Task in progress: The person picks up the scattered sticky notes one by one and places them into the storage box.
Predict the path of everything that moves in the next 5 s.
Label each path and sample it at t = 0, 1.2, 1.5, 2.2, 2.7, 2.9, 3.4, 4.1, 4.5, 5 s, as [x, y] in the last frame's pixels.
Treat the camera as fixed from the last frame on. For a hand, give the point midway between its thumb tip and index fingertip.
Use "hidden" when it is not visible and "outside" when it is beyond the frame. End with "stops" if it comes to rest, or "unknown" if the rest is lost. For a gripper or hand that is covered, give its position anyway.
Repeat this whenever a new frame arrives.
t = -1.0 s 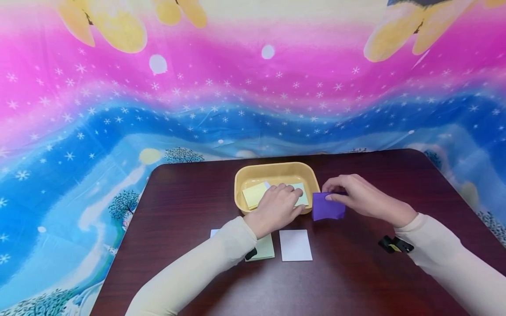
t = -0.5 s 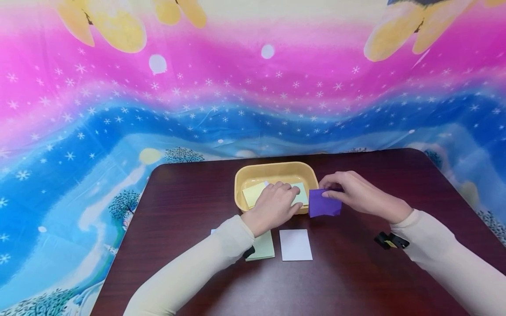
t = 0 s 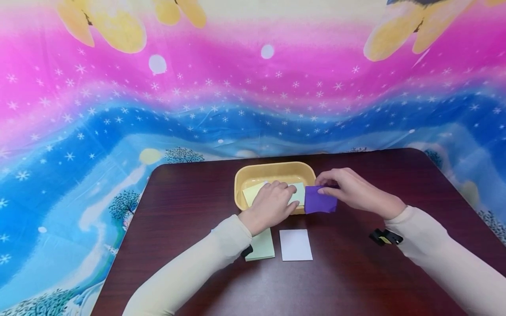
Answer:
dark purple sticky note pad: [320, 199] [309, 190] [306, 188] [303, 186] [300, 185] [299, 185] [297, 185] [296, 191] stops
left hand: [298, 199] [292, 194] [290, 193] [288, 191] [286, 190] [285, 190] [284, 189] [282, 190] stops
right hand: [320, 191] [309, 181] [306, 180] [302, 178] [299, 177] [298, 177] [296, 177] [295, 182] stops

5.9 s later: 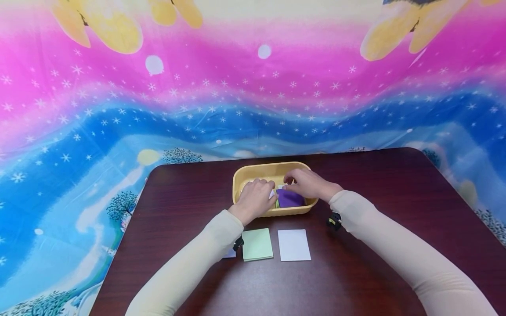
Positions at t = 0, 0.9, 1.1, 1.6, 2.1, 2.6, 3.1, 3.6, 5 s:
left hand: [277, 193] [274, 192] [275, 191] [275, 190] [276, 190] [275, 191] [273, 191] [271, 192] [264, 195]
right hand: [286, 187] [284, 186] [283, 187] [282, 188] [283, 190] [281, 192] [280, 194] [277, 197] [271, 203]

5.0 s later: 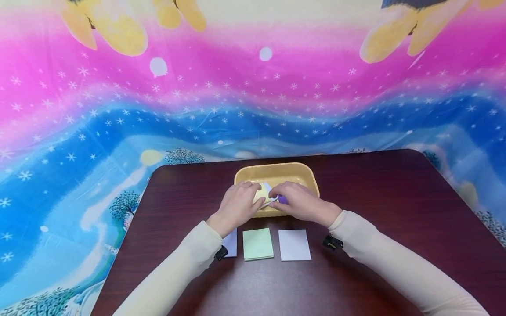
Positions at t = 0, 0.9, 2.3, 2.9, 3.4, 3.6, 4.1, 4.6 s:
left hand: [265, 194] [259, 197] [245, 199] [238, 201] [235, 207] [236, 208] [233, 216] [231, 227]
right hand: [272, 203] [267, 208] [262, 216] [260, 218] [256, 223] [255, 226] [251, 232] [251, 237]

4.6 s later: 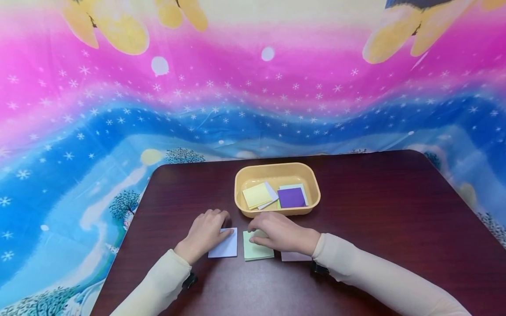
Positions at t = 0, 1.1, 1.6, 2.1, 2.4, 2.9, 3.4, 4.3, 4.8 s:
pale lavender-blue sticky note pad: [223, 243] [223, 245] [223, 247] [224, 248] [226, 246] [223, 242] [225, 238] [231, 228] [234, 223]
left hand: [232, 227] [228, 240] [228, 240] [227, 237] [230, 236] [228, 233] [230, 228] [235, 217] [238, 213]
right hand: [251, 238] [251, 238] [251, 237] [253, 234] [253, 233] [253, 231] [253, 225] [260, 214] [262, 211]

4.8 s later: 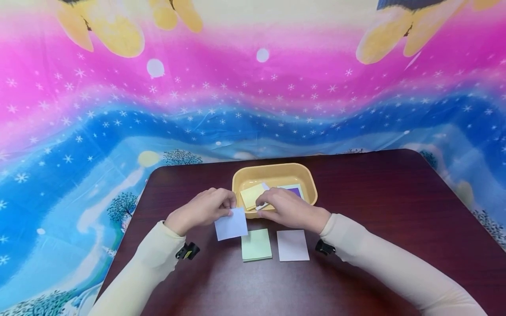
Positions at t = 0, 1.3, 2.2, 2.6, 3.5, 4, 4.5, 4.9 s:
pale lavender-blue sticky note pad: [231, 224] [240, 213] [245, 207] [249, 202] [258, 195] [261, 193] [264, 196] [265, 198]
left hand: [235, 213] [244, 204] [249, 198] [252, 193] [259, 185] [262, 185] [266, 188] [267, 192]
right hand: [259, 212] [267, 204] [273, 199] [275, 197] [279, 193] stops

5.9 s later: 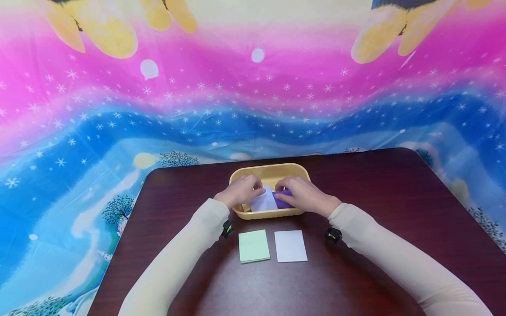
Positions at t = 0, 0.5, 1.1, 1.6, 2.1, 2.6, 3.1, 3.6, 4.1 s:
left hand: [267, 190] [266, 189] [266, 190] [265, 192] [266, 196] [266, 201] [265, 205] [263, 210] [264, 213]
right hand: [278, 195] [278, 194] [279, 195] [280, 197] [280, 202] [280, 207] [281, 213] [283, 221] [282, 227]

